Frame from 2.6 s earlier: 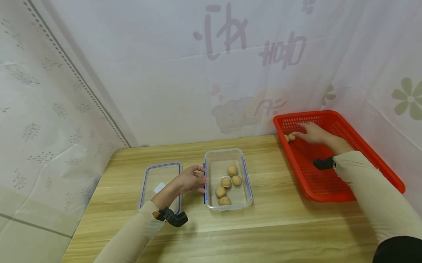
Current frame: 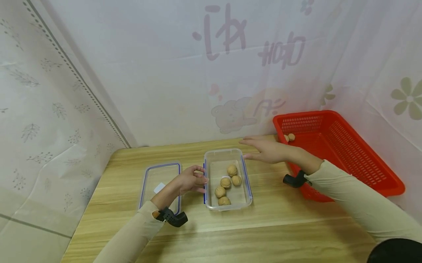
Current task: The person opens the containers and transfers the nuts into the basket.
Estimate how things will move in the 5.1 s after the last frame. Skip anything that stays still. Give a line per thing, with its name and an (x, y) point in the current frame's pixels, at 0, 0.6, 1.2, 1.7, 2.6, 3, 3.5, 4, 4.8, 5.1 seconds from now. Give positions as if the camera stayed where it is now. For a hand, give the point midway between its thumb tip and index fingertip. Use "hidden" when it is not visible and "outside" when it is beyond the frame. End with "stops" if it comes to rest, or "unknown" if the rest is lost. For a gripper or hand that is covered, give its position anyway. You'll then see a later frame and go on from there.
walnut: (232, 170) (232, 170) (232, 170) (232, 170) (232, 171) (228, 168) (225, 166) (226, 156) (250, 135) (266, 125)
right hand: (237, 150) (222, 157) (217, 167) (224, 172) (225, 174) (221, 171) (218, 169) (219, 158) (244, 133) (260, 125)

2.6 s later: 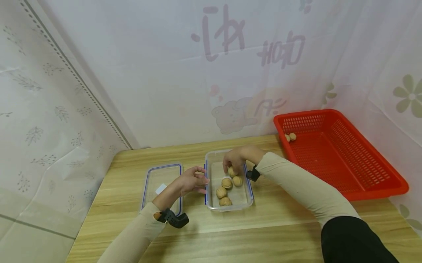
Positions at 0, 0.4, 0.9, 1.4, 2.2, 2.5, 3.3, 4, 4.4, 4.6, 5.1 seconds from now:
walnut: (233, 171) (229, 169) (226, 166) (226, 156) (250, 135) (266, 125) (293, 119) (298, 124) (302, 129) (303, 132) (301, 135)
right hand: (226, 174) (222, 171) (218, 169) (219, 159) (244, 134) (261, 125) (289, 117) (292, 120) (296, 127) (296, 131) (295, 133)

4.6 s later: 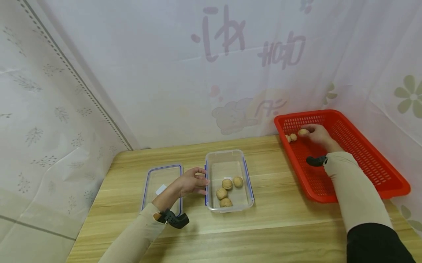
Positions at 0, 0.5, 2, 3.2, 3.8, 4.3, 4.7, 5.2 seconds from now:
right hand: (297, 131) (295, 134) (298, 129) (283, 130) (262, 142) (243, 153) (231, 162) (224, 172)

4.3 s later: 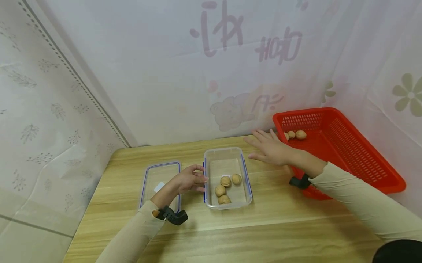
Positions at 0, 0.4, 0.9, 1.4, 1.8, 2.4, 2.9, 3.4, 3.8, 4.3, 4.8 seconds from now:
walnut: (236, 179) (236, 179) (236, 179) (236, 179) (236, 179) (236, 179) (237, 179) (236, 179) (234, 177) (229, 175) (223, 167)
right hand: (242, 148) (230, 158) (223, 167) (224, 172) (226, 173) (231, 178) (233, 180) (231, 179) (228, 178) (223, 176) (218, 169)

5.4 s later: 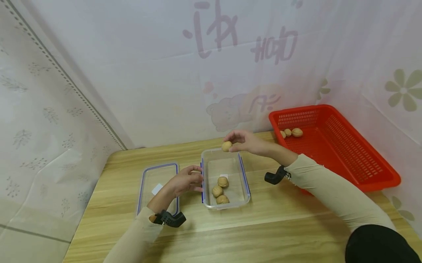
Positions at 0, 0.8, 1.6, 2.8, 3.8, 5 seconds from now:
walnut: (227, 146) (267, 113) (297, 108) (307, 128) (307, 130) (306, 131)
right hand: (222, 146) (263, 113) (294, 107) (305, 127) (304, 131) unknown

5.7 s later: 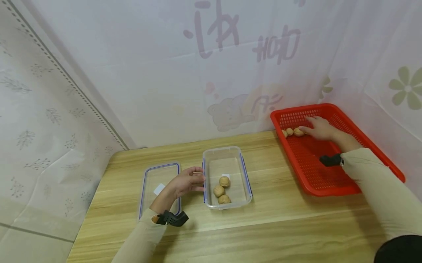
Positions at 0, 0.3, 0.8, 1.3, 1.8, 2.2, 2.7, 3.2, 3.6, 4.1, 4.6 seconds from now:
right hand: (300, 123) (296, 125) (287, 129) (274, 133) (258, 141) (244, 150) (227, 162) (217, 171) (215, 177) (217, 183) (218, 185)

